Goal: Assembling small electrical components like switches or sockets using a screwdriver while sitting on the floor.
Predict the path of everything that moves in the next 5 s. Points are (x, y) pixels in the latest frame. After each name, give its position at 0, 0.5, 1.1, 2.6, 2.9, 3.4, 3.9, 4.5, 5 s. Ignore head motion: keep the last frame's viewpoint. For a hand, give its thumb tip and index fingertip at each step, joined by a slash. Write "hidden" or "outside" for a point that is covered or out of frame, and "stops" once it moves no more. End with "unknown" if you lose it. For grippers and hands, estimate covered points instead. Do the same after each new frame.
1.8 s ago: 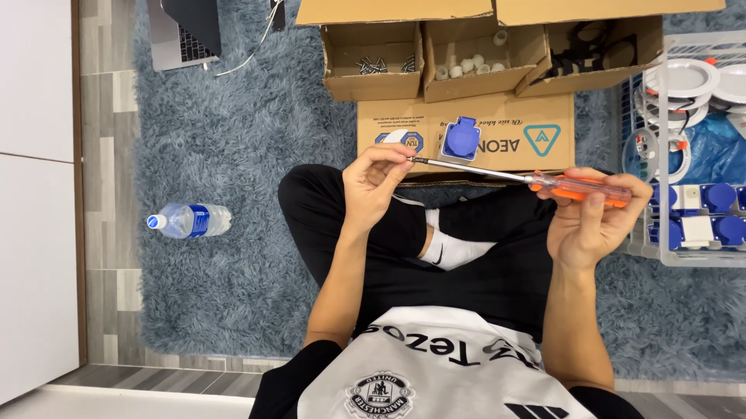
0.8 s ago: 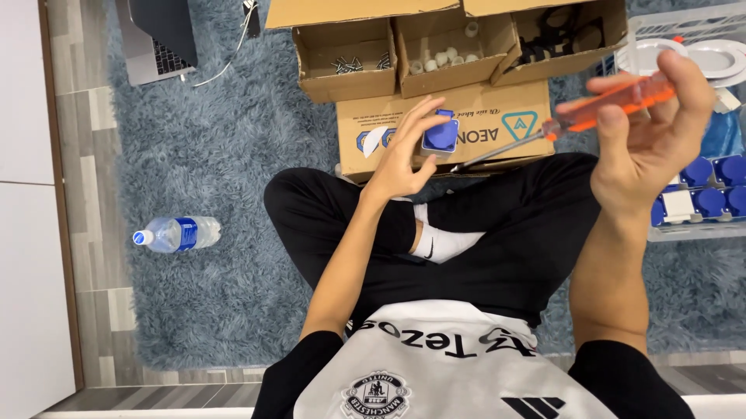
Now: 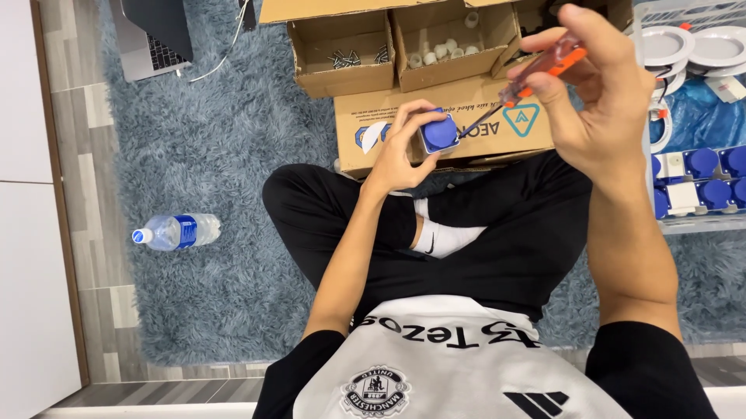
orange-handled screwdriver: (527, 81) (513, 76) (507, 82) (515, 82) (507, 86) (512, 84) (501, 87) (505, 86) (508, 85)
right hand: (534, 72)/(565, 15) (487, 84)/(518, 20) (510, 93)/(505, 14) (462, 101)/(520, 27) (509, 99)/(499, 21) (466, 91)/(513, 30) (499, 104)/(499, 32) (506, 96)/(500, 21) (478, 91)/(502, 37)

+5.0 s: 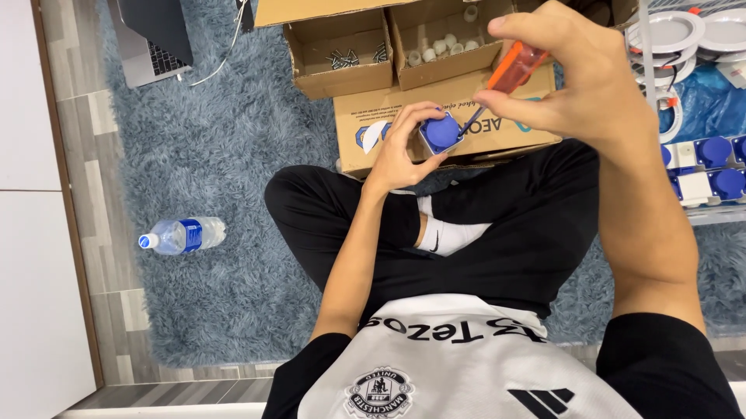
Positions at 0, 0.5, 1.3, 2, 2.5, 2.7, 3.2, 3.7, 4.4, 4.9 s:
orange-handled screwdriver: (504, 79) (496, 84) (505, 85) (498, 86) (501, 74) (553, 50) (401, 41) (400, 43) (490, 97) (513, 155)
small metal screw: hidden hidden hidden hidden hidden hidden hidden hidden (357, 85) (389, 143)
left hand: (447, 153)/(443, 117) (447, 154)/(443, 118) (447, 155)/(443, 119) (449, 155)/(443, 119) (455, 156)/(439, 120) (455, 157)/(438, 120) (454, 147)/(438, 113) (452, 146)/(438, 112) (393, 132)/(388, 108) (387, 154)/(388, 137)
right hand: (474, 87)/(496, 31) (507, 90)/(500, 24) (459, 91)/(507, 30) (472, 103)/(501, 36) (476, 62)/(523, 14) (530, 35)/outside (419, 42)/(429, 18) (415, 44)/(425, 24) (540, 104)/(565, 95) (565, 161)/(585, 152)

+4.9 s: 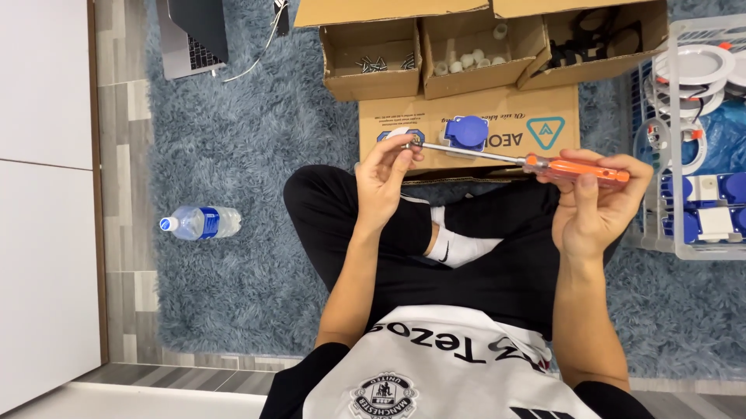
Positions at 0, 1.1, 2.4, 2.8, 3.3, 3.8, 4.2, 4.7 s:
orange-handled screwdriver: (534, 164) (582, 164) (550, 95) (552, 85) (550, 93) stops
small metal screw: (413, 143) (439, 175) (497, 142) hidden hidden hidden hidden hidden
left hand: (410, 154)/(412, 138) (446, 178)/(451, 167) (482, 171)/(477, 122) stops
right hand: (586, 174)/(607, 167) (646, 161)/(692, 129) (568, 89)/(585, 25) (529, 86)/(569, 27) (558, 103)/(575, 20) (523, 92)/(564, 29) (513, 102)/(573, 34) (539, 105)/(565, 28)

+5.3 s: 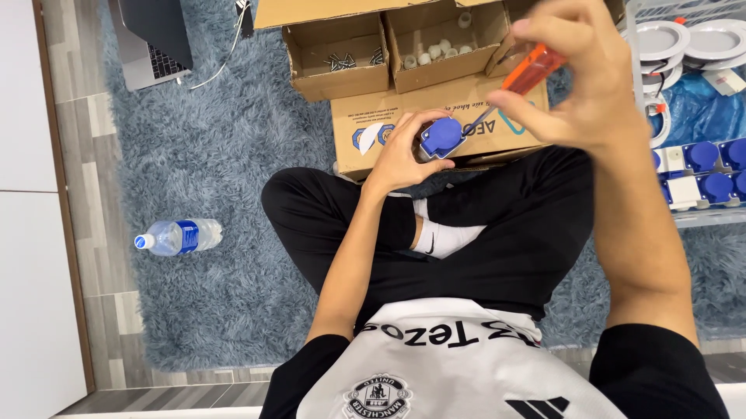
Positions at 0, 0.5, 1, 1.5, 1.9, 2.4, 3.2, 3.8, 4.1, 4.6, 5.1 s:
right hand: (486, 95)/(525, 29) (501, 103)/(513, 27) (473, 77)/(526, 23) (514, 88)/(512, 25) (485, 77)/(519, 35) (521, 93)/(515, 29) (472, 83)/(506, 38) (491, 95)/(508, 36) (484, 77)/(519, 42) (518, 95)/(515, 30) (476, 91)/(503, 43)

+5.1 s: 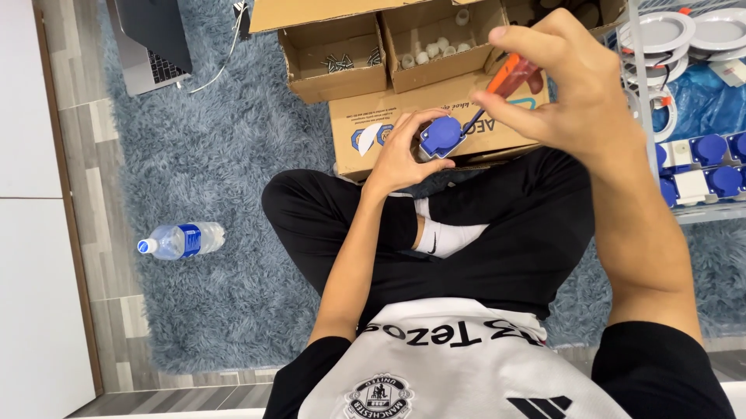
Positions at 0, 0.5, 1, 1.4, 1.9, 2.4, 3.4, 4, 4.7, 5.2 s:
orange-handled screwdriver: (500, 87) (494, 87) (493, 76) (520, 67) (372, 37) (375, 46) (452, 77) (519, 113) (540, 153) (541, 166)
left hand: (457, 164)/(446, 115) (457, 164)/(445, 114) (457, 165)/(442, 115) (457, 161)/(438, 115) (458, 159)/(439, 113) (458, 158)/(437, 114) (458, 164)/(434, 114) (356, 54)/(354, 55) (352, 62)/(345, 55) (360, 55)/(358, 54)
right hand: (472, 88)/(498, 38) (492, 96)/(500, 27) (473, 73)/(514, 15) (529, 44)/outside (393, 38)/(405, 11) (387, 50)/(405, 26) (482, 84)/(519, 80) (562, 126)/(574, 127) (581, 169)/(577, 173) (583, 182)/(579, 187)

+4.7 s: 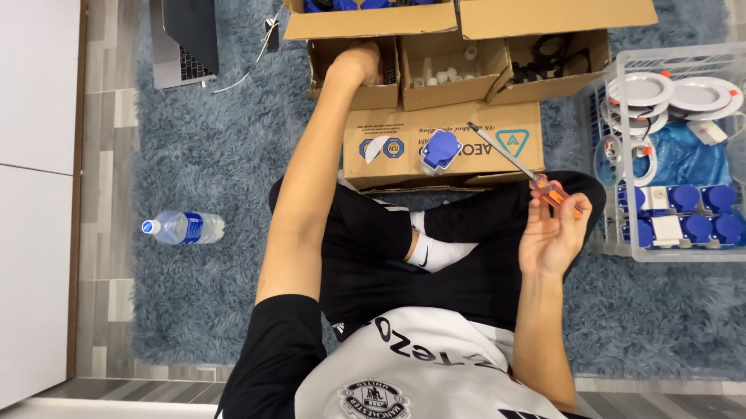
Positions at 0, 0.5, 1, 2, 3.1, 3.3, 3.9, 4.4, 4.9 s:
orange-handled screwdriver: (537, 180) (538, 192) (561, 206) (630, 267) (606, 277) (564, 262) (507, 227) (536, 206) (516, 205)
small metal screw: hidden hidden hidden hidden hidden hidden (371, 209) (414, 191) (402, 193)
left hand: (373, 82)/(366, 76) (381, 77)/(379, 76) (373, 80)/(371, 79) (380, 137)/(387, 141) (409, 237)/(416, 244) (380, 232)/(385, 237) (365, 210)/(367, 206) (407, 195)/(409, 190) (395, 199)/(396, 192)
right hand: (573, 198)/(569, 202) (574, 209)/(570, 214) (600, 227)/(595, 229) (695, 287)/(696, 269) (668, 295)/(681, 286) (622, 279)/(638, 269) (559, 227)/(575, 221) (592, 199)/(605, 192) (568, 202)/(588, 190)

